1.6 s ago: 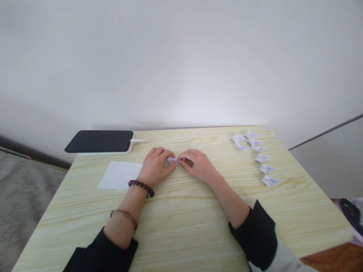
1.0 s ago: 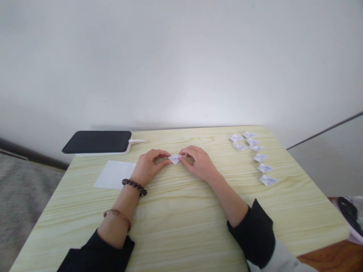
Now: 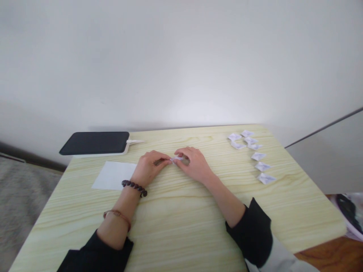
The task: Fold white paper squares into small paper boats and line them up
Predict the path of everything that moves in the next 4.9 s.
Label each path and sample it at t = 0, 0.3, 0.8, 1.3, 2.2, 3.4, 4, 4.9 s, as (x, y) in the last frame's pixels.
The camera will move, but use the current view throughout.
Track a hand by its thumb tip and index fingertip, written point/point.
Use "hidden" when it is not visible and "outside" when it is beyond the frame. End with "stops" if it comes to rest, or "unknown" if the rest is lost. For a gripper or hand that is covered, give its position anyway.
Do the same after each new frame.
small white paper boat: (175, 159) (176, 160) (175, 161) (175, 162) (177, 158) (196, 149) (239, 154) (240, 156)
left hand: (172, 160)/(171, 161) (171, 160)/(171, 159) (172, 160)/(172, 160) (173, 160)/(172, 162) (174, 162)/(174, 158) (172, 160)/(175, 157) (173, 159)/(177, 157) (133, 179)/(146, 166)
right hand: (175, 160)/(175, 156) (181, 160)/(179, 157) (179, 159)/(174, 159) (178, 160)/(175, 161) (183, 151)/(181, 151) (203, 146)/(201, 148) (248, 150)/(245, 151) (183, 153)/(179, 154)

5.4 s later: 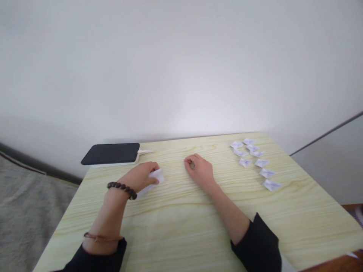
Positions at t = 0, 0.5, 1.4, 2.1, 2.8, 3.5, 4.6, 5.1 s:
white paper square: (150, 181) (160, 172) (176, 169) (177, 171) (177, 170) (176, 171) (176, 171) (179, 175)
left hand: (158, 181)/(158, 177) (168, 164)/(159, 152) (176, 164)/(176, 164) (177, 168)/(174, 160) (176, 162)/(175, 164) (177, 165)/(176, 164) (176, 164)/(175, 165) (179, 168)/(179, 170)
right hand: (188, 162)/(184, 163) (183, 162)/(182, 164) (183, 165)/(183, 166) (184, 163)/(179, 162) (184, 163)/(182, 164) (183, 163)/(181, 163) (183, 163)/(180, 165) (181, 169)/(181, 171)

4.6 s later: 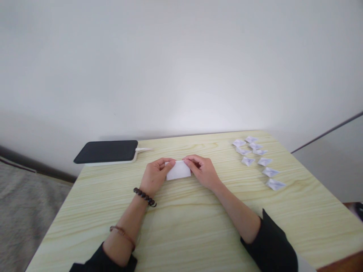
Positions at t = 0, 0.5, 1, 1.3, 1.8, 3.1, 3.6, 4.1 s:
right hand: (185, 161)/(182, 163) (183, 168)/(183, 170) (190, 163)/(186, 164) (184, 165)/(182, 168) (186, 164)/(184, 167) (185, 164)/(186, 169) (187, 161)/(186, 165) (187, 161)/(184, 161)

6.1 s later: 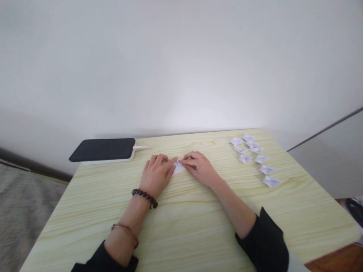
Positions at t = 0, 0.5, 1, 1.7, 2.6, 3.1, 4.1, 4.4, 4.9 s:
white paper square: (179, 167) (179, 167) (178, 168) (178, 166) (177, 174) (176, 171) (181, 164) (179, 161) (180, 157)
left hand: (173, 166)/(177, 158) (173, 167)/(177, 159) (173, 166)/(177, 160) (174, 165)/(174, 160) (176, 164)/(178, 166) (173, 162)/(174, 166) (175, 166)/(177, 164) (174, 165)/(176, 163) (175, 168)/(181, 163)
right hand: (183, 164)/(176, 164) (183, 164)/(176, 164) (181, 165)/(176, 160) (188, 159)/(187, 164) (181, 166)/(180, 167) (187, 161)/(184, 164) (184, 163)/(181, 155) (181, 171)/(177, 167) (185, 159)/(185, 161)

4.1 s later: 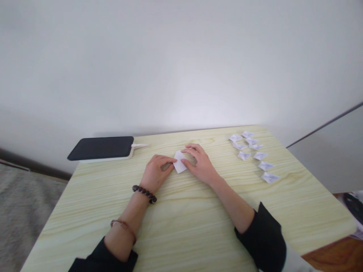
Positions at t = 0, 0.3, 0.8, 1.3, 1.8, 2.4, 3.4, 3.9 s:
white paper square: (180, 162) (178, 158) (179, 155) stops
right hand: (183, 160)/(180, 153) (180, 168)/(177, 164) (184, 156)/(184, 159) (184, 157)/(186, 158) (183, 157)/(186, 158) (184, 157)/(187, 157) (190, 157)/(188, 151) (191, 156)/(188, 151)

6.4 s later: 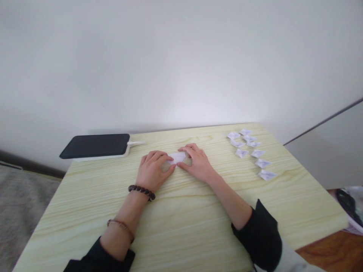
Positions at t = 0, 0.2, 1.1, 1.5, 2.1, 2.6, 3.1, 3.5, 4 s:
right hand: (178, 164)/(178, 151) (179, 165)/(178, 150) (178, 162)/(177, 159) (179, 164)/(175, 161) (182, 161)/(181, 160) (181, 163)/(180, 158) (181, 162)/(180, 160) (178, 162)/(179, 163) (179, 162)/(178, 163)

